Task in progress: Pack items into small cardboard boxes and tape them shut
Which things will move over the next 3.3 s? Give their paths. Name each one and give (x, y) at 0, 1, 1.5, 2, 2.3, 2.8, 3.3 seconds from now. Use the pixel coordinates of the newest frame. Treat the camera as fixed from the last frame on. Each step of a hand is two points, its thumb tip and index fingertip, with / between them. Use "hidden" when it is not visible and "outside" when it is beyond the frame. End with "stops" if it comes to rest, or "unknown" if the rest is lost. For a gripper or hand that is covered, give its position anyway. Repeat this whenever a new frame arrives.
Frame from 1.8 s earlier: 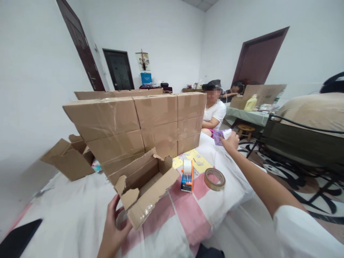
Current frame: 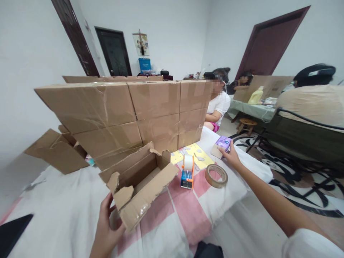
purple tissue pack: (221, 147) (206, 133) (141, 170) (146, 178) (149, 181) stops
small cardboard box with torn flaps: (141, 183) (142, 180) (141, 189) (132, 185) (139, 186) (146, 195) (152, 206)
left hand: (130, 216)/(112, 191) (130, 213)/(113, 191) (130, 215)/(113, 192) (130, 214)/(110, 192) (128, 215)/(107, 192) (131, 218)/(110, 193) (132, 223)/(121, 197)
right hand: (218, 148)/(231, 139) (202, 135)/(214, 120) (124, 180)/(137, 157) unknown

